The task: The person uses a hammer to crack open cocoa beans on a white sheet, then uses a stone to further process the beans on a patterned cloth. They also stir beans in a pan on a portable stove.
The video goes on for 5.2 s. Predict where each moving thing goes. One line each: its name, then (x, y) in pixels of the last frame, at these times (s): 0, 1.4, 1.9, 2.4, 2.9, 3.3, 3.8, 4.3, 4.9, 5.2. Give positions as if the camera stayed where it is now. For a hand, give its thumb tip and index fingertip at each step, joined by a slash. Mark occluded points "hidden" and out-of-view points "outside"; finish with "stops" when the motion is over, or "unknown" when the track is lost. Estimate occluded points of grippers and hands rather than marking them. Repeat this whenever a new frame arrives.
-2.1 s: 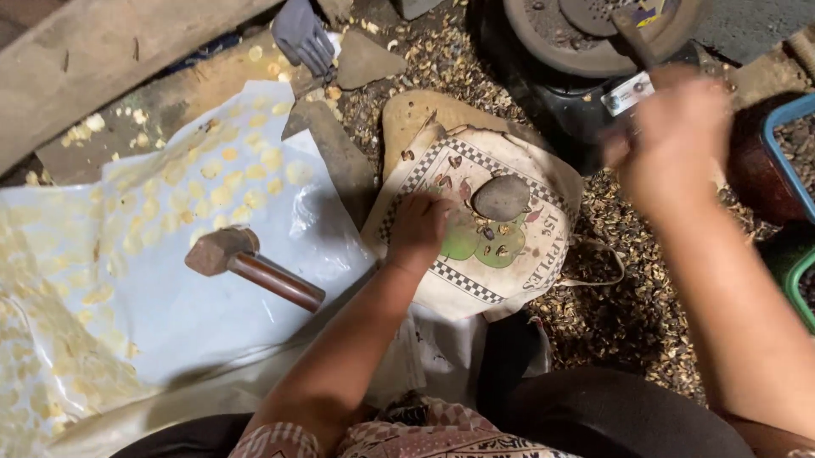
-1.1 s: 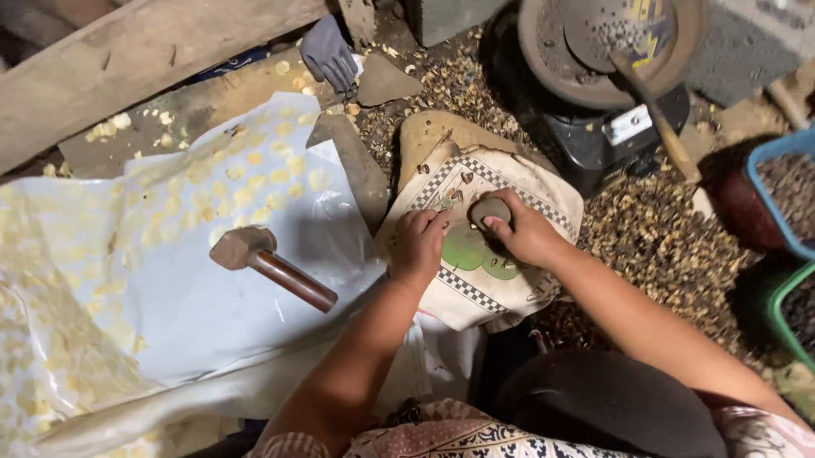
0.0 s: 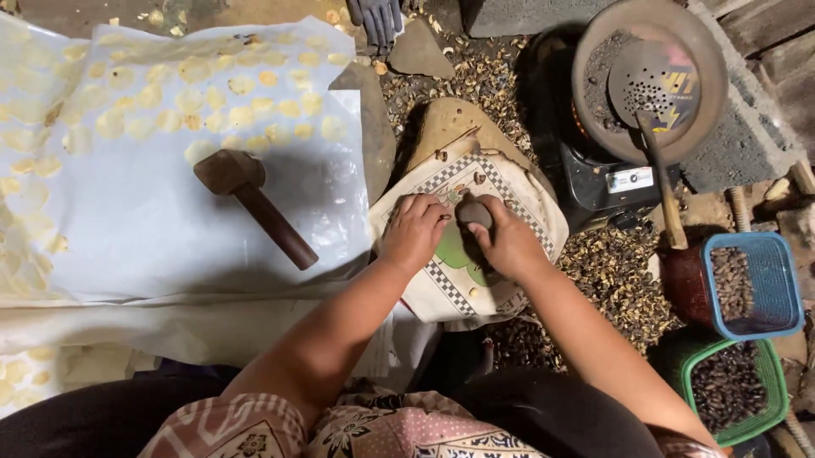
round grey stone: (472, 212) (475, 208) (463, 207) (463, 214) (469, 218) (466, 214) (470, 207) (467, 203) (457, 220) (437, 215)
left hand: (445, 223)/(445, 212) (437, 223)/(444, 212) (438, 220)/(435, 206) (441, 221)/(441, 209) (433, 222)/(440, 204) (444, 217)/(442, 207) (432, 218)/(440, 201) (441, 221)/(437, 199) (439, 215)/(442, 193) (427, 222)/(422, 191)
right hand: (473, 226)/(480, 199) (476, 218)/(486, 193) (467, 223)/(473, 196) (470, 235)/(474, 206) (470, 228)/(480, 198) (468, 231)/(475, 204) (468, 220)/(476, 191) (465, 223)/(472, 192) (459, 234)/(467, 204) (444, 230)/(446, 197)

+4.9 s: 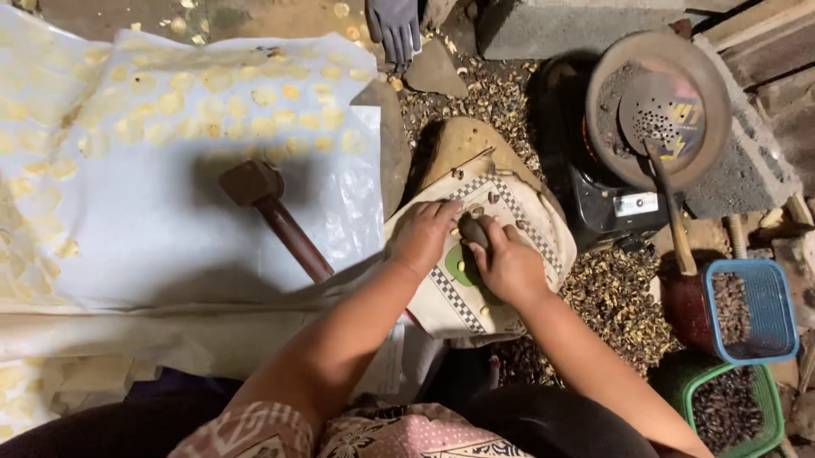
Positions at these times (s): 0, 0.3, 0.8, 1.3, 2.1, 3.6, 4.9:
round grey stone: (472, 230) (454, 224) (458, 216) (525, 184) stops
hammer with brown handle: (274, 215) (274, 215) (274, 215) (274, 215) (274, 215) (274, 215) (260, 167)
left hand: (452, 224)/(458, 202) (442, 230)/(441, 198) (442, 237)/(439, 201) (440, 234)/(440, 198) (454, 214)/(464, 207) (426, 203)/(430, 207) (191, 152)/(182, 133)
right hand: (474, 244)/(483, 215) (460, 239)/(464, 206) (458, 236)/(467, 209) (484, 245)/(485, 237) (503, 284)/(502, 276) (457, 264)/(458, 249) (260, 176)/(293, 164)

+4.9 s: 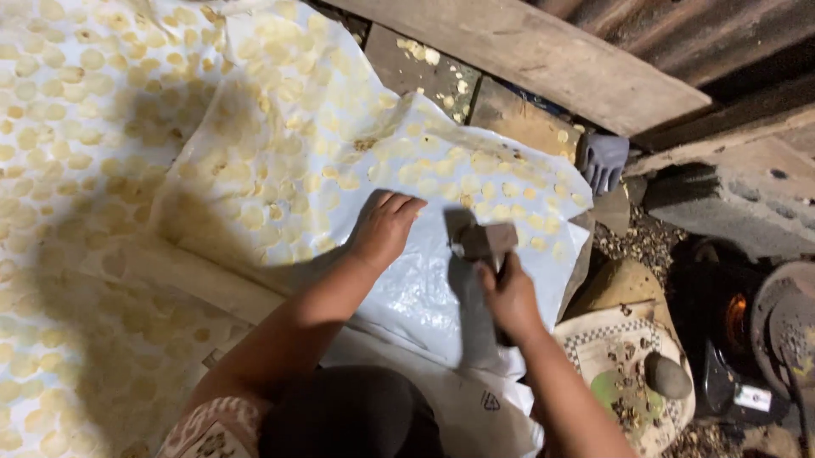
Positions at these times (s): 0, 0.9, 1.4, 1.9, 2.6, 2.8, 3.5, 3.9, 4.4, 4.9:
hammer with brown handle: (494, 263) (470, 211) (443, 212) (442, 200) (425, 177) (428, 196) (565, 236) (469, 230) (468, 219) (509, 203)
handful of pale shelled kernels: hidden (403, 204) (388, 194) (383, 198) hidden hidden hidden hidden hidden hidden
left hand: (418, 211)/(425, 198) (406, 212)/(402, 200) (396, 200)/(392, 189) (385, 202)/(382, 196) (378, 229)/(377, 216) (380, 232)/(381, 220) (438, 218)/(440, 197) (410, 235)/(411, 206) (381, 228)/(386, 217) (420, 218)/(426, 203)
right hand: (475, 263)/(496, 261) (453, 210)/(475, 207) (437, 212)/(452, 215) (425, 196)/(445, 199) (402, 187)/(426, 188) (406, 196)/(430, 191) (546, 227)/(520, 267) (455, 237)/(475, 239) (452, 230)/(476, 231) (483, 215)/(495, 230)

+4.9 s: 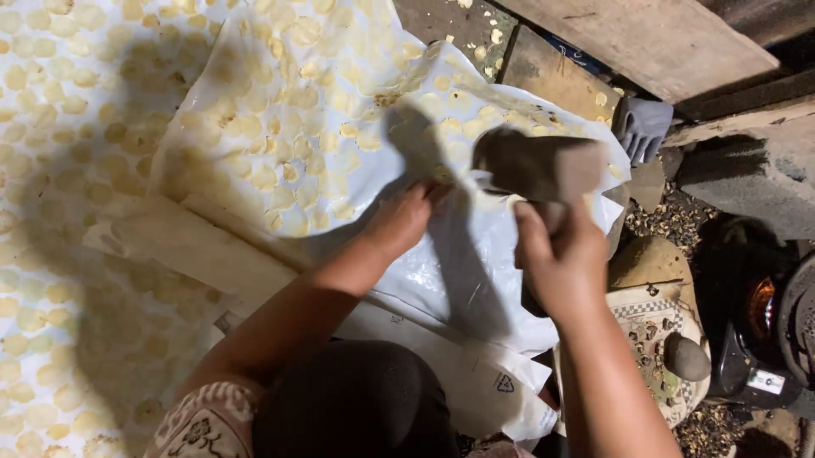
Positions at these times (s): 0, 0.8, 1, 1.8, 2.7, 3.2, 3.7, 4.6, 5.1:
hammer with brown handle: (545, 197) (471, 228) (491, 200) (455, 202) (427, 167) (465, 249) (565, 284) (559, 296) (559, 296)
perforated metal skimmer with wooden handle: hidden hidden hidden hidden hidden hidden hidden (814, 457) outside
left hand: (441, 206)/(448, 190) (404, 194)/(404, 189) (414, 199)/(410, 192) (383, 235)/(384, 229) (312, 196)/(312, 168) (397, 207)/(385, 165) (413, 204)/(403, 157) (465, 166)/(472, 151) (488, 363)/(502, 360)
right hand: (518, 209)/(529, 226) (455, 223)/(482, 227) (474, 209)/(493, 221) (432, 210)/(461, 208) (414, 179)/(437, 181) (449, 254)/(472, 258) (547, 281)/(565, 286) outside outside

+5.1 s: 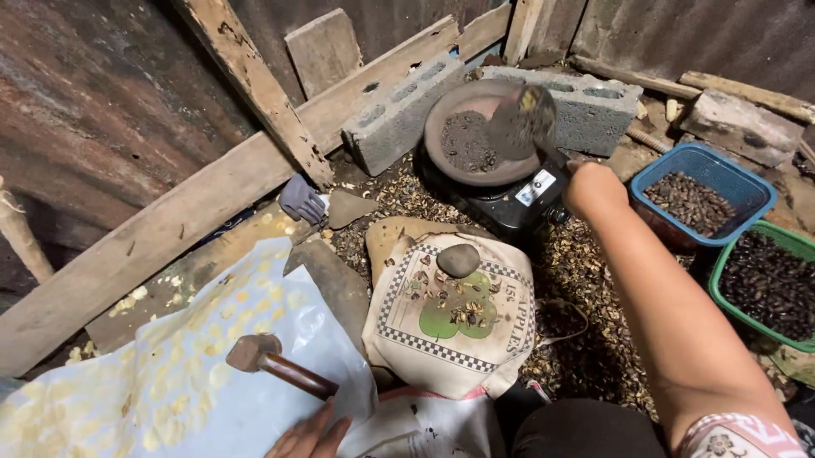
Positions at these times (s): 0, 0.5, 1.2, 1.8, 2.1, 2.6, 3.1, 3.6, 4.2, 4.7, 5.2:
perforated metal skimmer with wooden handle: (548, 145) (496, 174) (500, 160) (498, 167) (500, 166) (507, 175) (498, 171) (494, 166) stops
batch of dark roasted beans: (474, 150) (460, 137) (469, 130) (473, 141) (476, 135) (478, 152) (469, 136) (467, 133) (468, 136) stops
left hand: (337, 442)/(343, 424) outside/(328, 433) outside/(322, 438) outside/(320, 443) outside/(320, 442) outside/(314, 448) stops
right hand: (576, 191)/(566, 171) (525, 197)/(525, 197) (528, 186)/(529, 189) (526, 191)/(529, 192) (534, 194)/(534, 193) (542, 201)/(548, 202) (524, 195)/(527, 196) (519, 191)/(523, 192) (526, 189)/(526, 189) (530, 193)/(529, 194) (533, 194)/(533, 194)

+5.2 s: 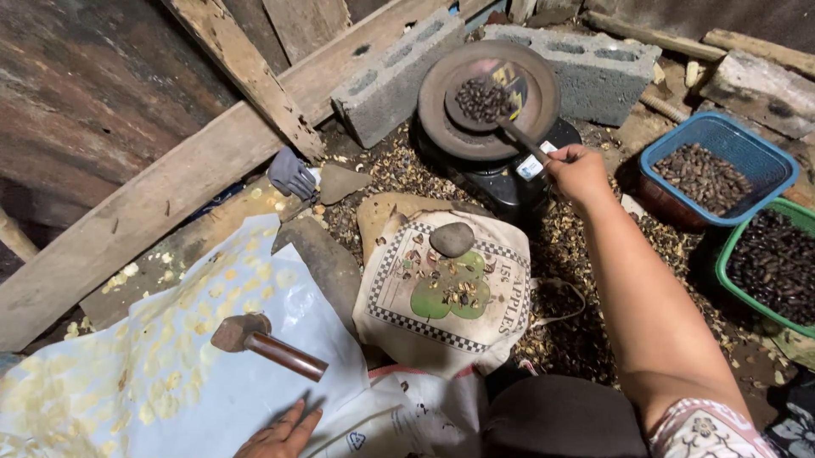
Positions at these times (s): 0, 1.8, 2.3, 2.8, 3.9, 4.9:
round grey stone: (451, 239) (451, 239) (451, 239) (451, 239) (441, 260) (441, 272)
perforated metal skimmer with wooden handle: (511, 129) (514, 100) stops
batch of dark roasted beans: (483, 100) (462, 113) stops
right hand: (549, 163)/(548, 163) (471, 103)/(503, 97) (476, 90)/(478, 94) (414, 268)/(405, 259) (437, 274)/(434, 245) (439, 285)/(436, 258)

